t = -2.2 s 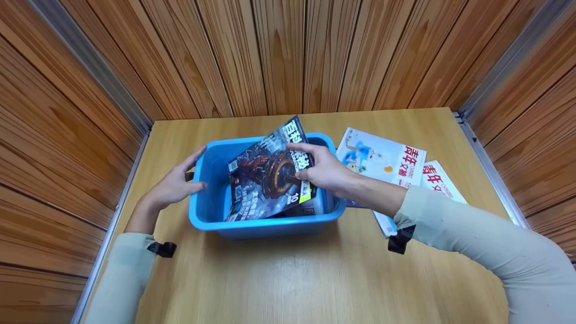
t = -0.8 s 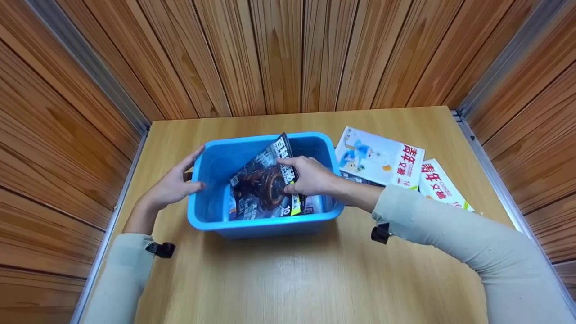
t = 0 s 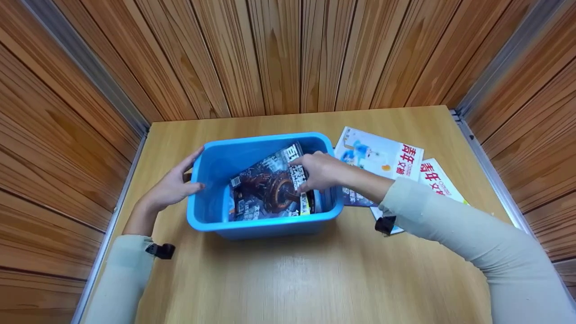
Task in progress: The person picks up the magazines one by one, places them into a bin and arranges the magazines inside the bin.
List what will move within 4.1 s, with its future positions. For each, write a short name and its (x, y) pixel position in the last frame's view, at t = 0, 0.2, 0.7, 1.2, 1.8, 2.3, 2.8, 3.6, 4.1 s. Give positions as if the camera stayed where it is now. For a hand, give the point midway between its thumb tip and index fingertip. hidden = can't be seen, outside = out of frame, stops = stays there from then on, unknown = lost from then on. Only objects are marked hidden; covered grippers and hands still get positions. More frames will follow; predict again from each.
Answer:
right hand: (295, 178) (300, 178) (303, 166) (298, 156) (307, 145) (323, 138) (346, 130) (386, 125) (401, 121)

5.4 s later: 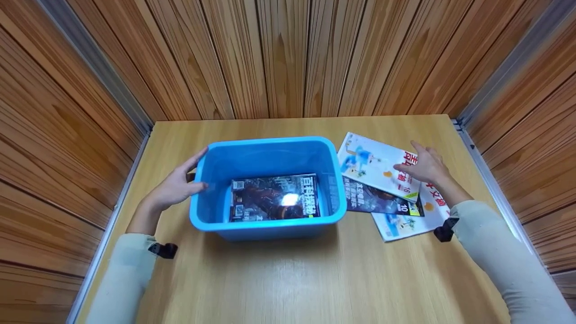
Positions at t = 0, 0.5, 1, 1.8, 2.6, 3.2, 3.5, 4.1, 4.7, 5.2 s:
white magazine with red title: (379, 167) (379, 167) (379, 167) (380, 165) (380, 163) (380, 161) (380, 159) (382, 155) (385, 150) (386, 145)
right hand: (409, 153) (404, 164) (407, 169) (405, 171) (408, 165) (406, 159) (408, 155) (411, 152) (414, 151) (417, 146)

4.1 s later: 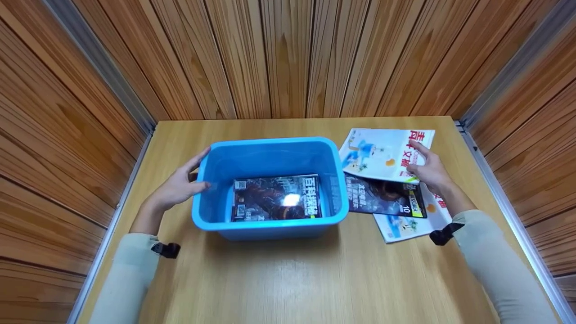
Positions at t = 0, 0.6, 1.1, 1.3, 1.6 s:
white magazine with red title: (385, 155) (389, 150) (390, 144) (391, 140) (392, 135)
right hand: (414, 153) (417, 152) (419, 147) (421, 142) (422, 136)

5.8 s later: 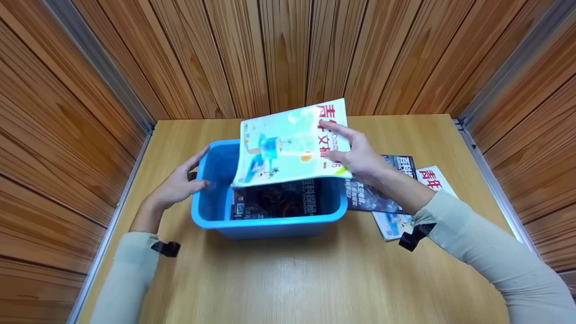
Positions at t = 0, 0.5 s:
white magazine with red title: (292, 146) (282, 156)
right hand: (326, 138) (316, 145)

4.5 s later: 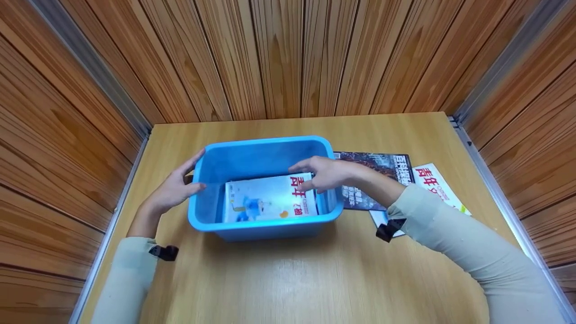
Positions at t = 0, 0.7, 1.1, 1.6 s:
right hand: (296, 180) (302, 161) (314, 153) (334, 145)

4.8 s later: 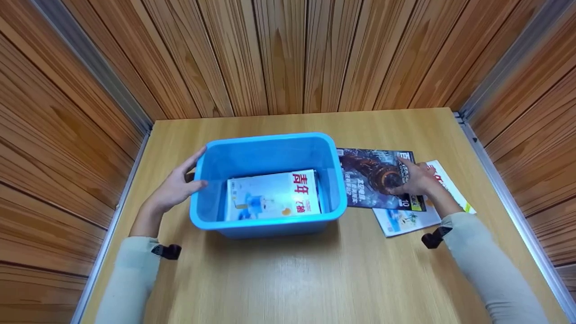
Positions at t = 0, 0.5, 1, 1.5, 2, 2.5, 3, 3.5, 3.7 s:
dark-covered magazine: (378, 179) (378, 179) (379, 179) (378, 179) (378, 177) (375, 170) (374, 170) (378, 163) (378, 160)
right hand: (400, 174) (400, 177) (403, 177) (405, 174) (411, 165) (403, 158) (402, 161) (407, 155) (410, 153)

